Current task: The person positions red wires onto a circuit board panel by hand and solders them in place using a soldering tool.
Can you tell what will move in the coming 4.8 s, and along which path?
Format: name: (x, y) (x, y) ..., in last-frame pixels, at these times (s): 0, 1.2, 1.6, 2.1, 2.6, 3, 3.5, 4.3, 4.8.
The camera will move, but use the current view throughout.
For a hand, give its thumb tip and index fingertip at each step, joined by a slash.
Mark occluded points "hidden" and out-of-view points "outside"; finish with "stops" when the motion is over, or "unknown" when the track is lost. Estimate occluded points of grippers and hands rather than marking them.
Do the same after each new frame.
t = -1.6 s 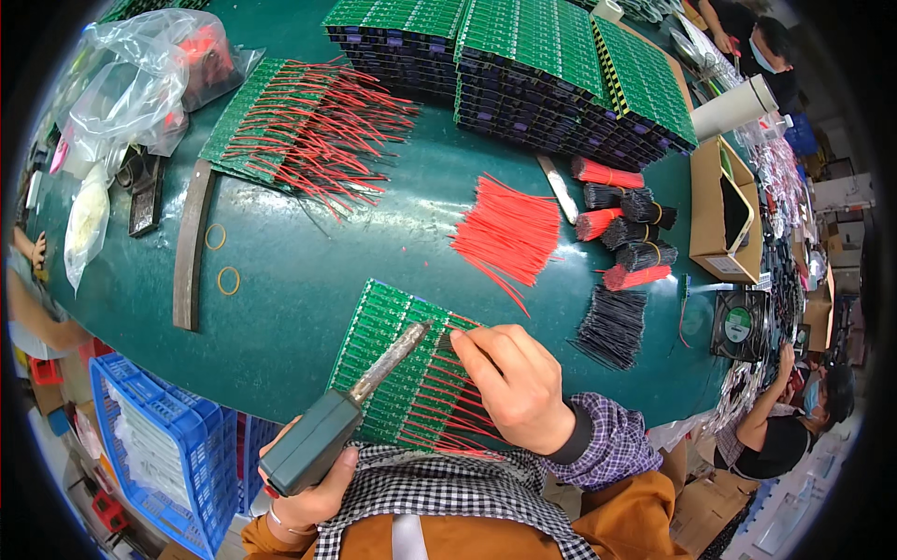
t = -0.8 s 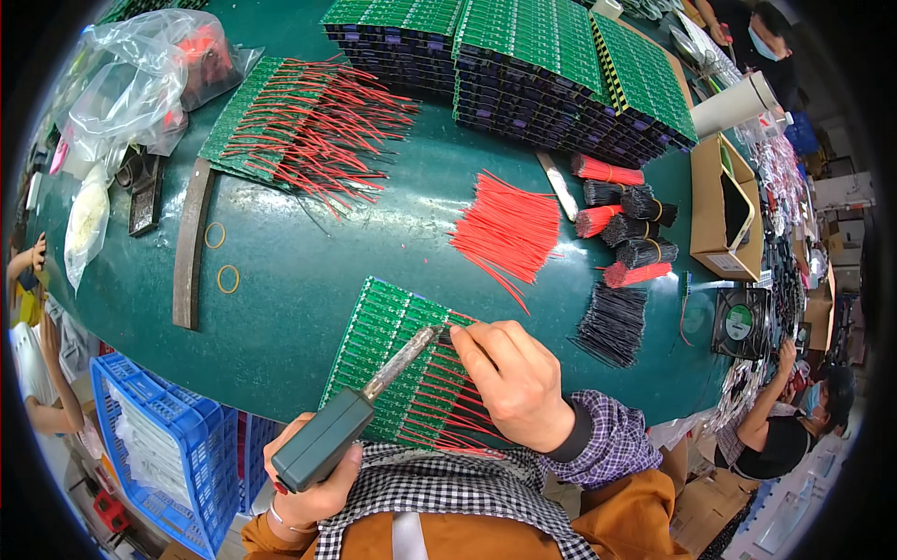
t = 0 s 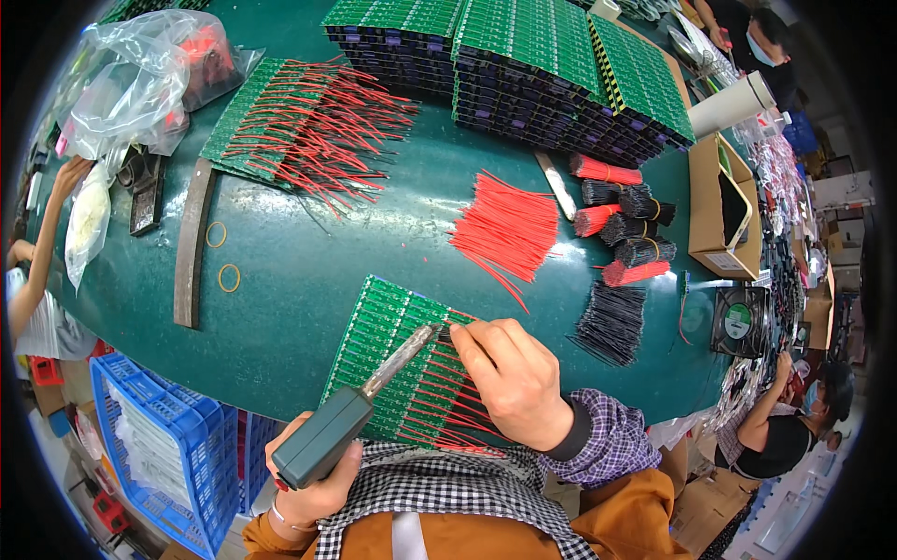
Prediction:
dark green soldering gun: (342, 419) (332, 427) (339, 428) (336, 431) (330, 432) (330, 435) (337, 435) (330, 438) (329, 441)
small bunch of black wires: (446, 333) (442, 344) (440, 345) (440, 344) (442, 344) (438, 354) (438, 355) (439, 353) (435, 364)
left hand: (354, 453)/(345, 430) (350, 460)/(338, 435) (353, 460)/(343, 433) (350, 460)/(343, 439) (347, 463)/(337, 443) (346, 465)/(335, 442) (349, 465)/(341, 442) (345, 470)/(336, 447) (345, 471)/(333, 447)
right hand: (469, 363)/(461, 328) (466, 373)/(456, 339) (463, 368)/(456, 340) (463, 370)/(456, 339) (463, 367)/(457, 338) (462, 377)/(454, 349) (460, 377)/(452, 350) (461, 376)/(454, 350) (459, 388)/(448, 359)

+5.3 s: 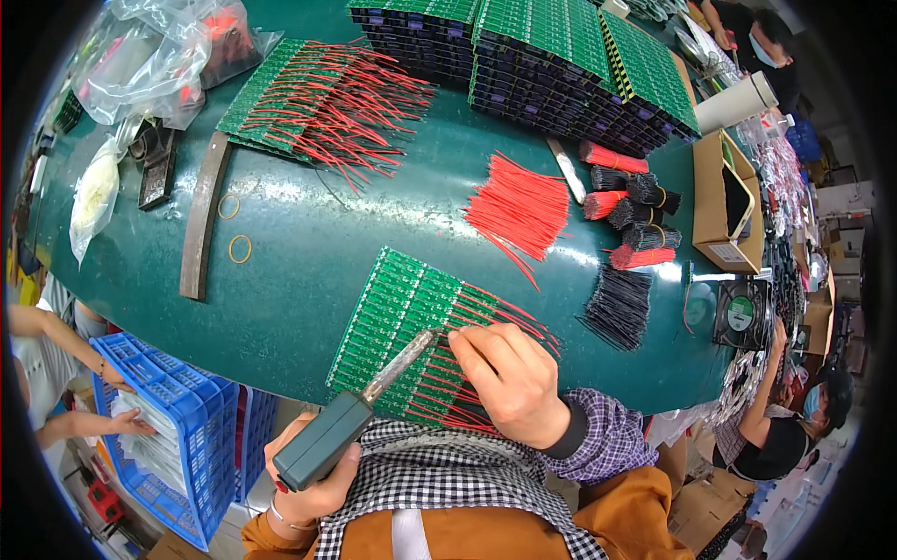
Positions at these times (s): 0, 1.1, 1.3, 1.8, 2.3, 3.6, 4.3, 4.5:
dark green soldering gun: (342, 421) (331, 430) (335, 429) (341, 430) (327, 435) (337, 435) (325, 439) (326, 440)
small bunch of black wires: (444, 340) (441, 349) (441, 350) (441, 349) (443, 351) (437, 356) (438, 364) (435, 366)
left hand: (353, 453)/(343, 429) (348, 460)/(336, 435) (348, 461)/(337, 437) (351, 460)/(341, 439) (344, 461)/(332, 441) (348, 464)/(340, 444) (342, 469)/(330, 446) (342, 469)/(331, 447)
right hand: (468, 366)/(459, 335) (468, 373)/(455, 345) (466, 374)/(454, 345) (465, 372)/(454, 344) (467, 367)/(455, 347) (464, 377)/(450, 353) (460, 381)/(451, 362) (461, 383)/(448, 364)

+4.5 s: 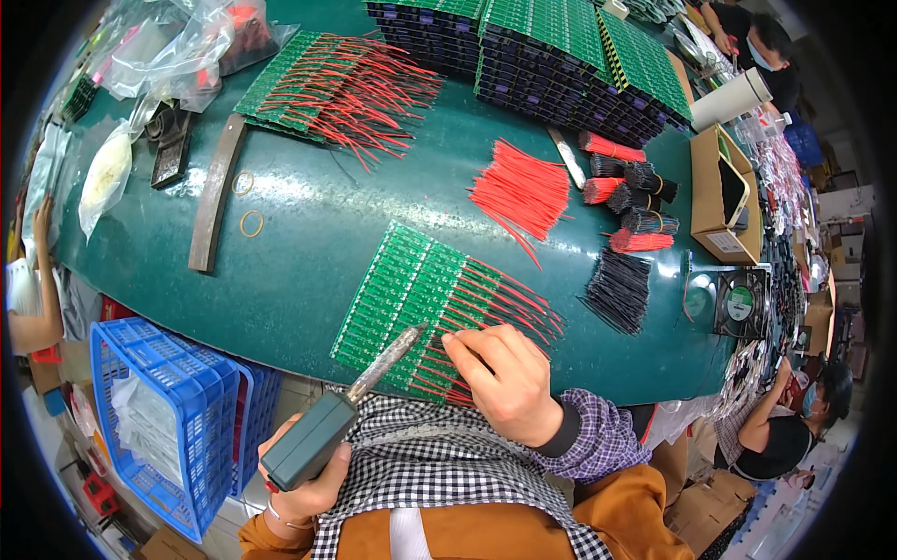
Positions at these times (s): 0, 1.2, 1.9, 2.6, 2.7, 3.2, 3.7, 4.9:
dark green soldering gun: (327, 421) (324, 426) (332, 427) (323, 435) (323, 434) (325, 435) (331, 435) (321, 442)
small bunch of black wires: (439, 343) (440, 341) (432, 350) (433, 351) (433, 349) (434, 359) stops
left hand: (342, 451)/(331, 428) (341, 456)/(328, 432) (342, 457)/(333, 436) (338, 463)/(328, 443) (338, 462)/(327, 440) (341, 465)/(328, 441) (342, 465)/(334, 444) (339, 469)/(326, 447)
right hand: (464, 361)/(452, 340) (464, 360)/(453, 338) (456, 372)/(445, 347) (457, 371)/(446, 347) (458, 369)/(446, 346) (458, 377)/(445, 357) stops

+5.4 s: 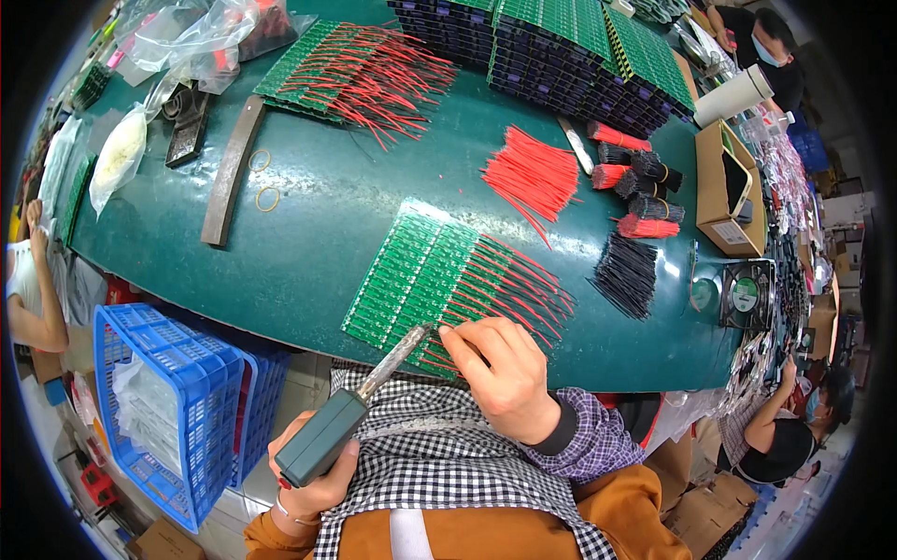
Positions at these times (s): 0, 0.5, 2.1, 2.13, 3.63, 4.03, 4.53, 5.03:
dark green soldering gun: (339, 417) (344, 415) (339, 423) (339, 423) (335, 430) (333, 432) (330, 433) (336, 426)
small bunch of black wires: (436, 333) (436, 333) (436, 343) (436, 343) (432, 351) stops
right hand: (460, 359)/(448, 330) (458, 357)/(446, 328) (459, 366)/(449, 342) (458, 368)/(449, 341) (460, 370)/(444, 350) stops

